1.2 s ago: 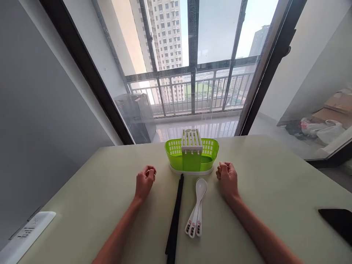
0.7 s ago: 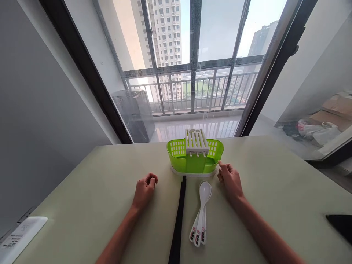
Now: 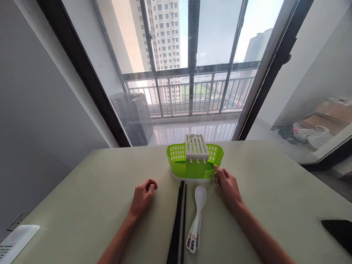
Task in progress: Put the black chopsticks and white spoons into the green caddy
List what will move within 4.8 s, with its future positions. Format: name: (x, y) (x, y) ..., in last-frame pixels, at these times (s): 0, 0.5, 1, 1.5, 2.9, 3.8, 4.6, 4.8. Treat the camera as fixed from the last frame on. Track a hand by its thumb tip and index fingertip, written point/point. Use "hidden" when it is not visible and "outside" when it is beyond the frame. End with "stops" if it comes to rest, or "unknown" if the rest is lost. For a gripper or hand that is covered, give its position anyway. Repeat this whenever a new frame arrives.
pair of black chopsticks: hidden hidden hidden hidden (171, 222) (164, 202) (178, 151) (182, 134)
left hand: (154, 185)/(157, 190) (155, 187)/(158, 192) (159, 191)/(162, 197) (180, 214)/(171, 219) (172, 213)/(166, 218) (166, 212)/(167, 211) (170, 216)/(172, 209) (168, 211)/(170, 209)
right hand: (215, 168)/(218, 179) (217, 170)/(220, 186) (211, 175)/(217, 190) (208, 178)/(216, 190) (195, 183)/(201, 196) (161, 198)/(165, 202) (186, 127)/(195, 138) (186, 111)/(194, 120)

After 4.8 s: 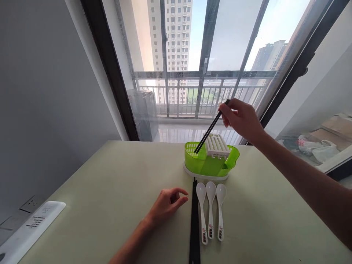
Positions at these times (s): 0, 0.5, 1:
pair of black chopsticks: (211, 127) (200, 141) (201, 139)
left hand: (188, 197)/(188, 197) (188, 197)/(186, 201) (192, 208)/(187, 209)
right hand: (219, 106)/(223, 115) (200, 125)/(204, 130) (201, 175)/(203, 178)

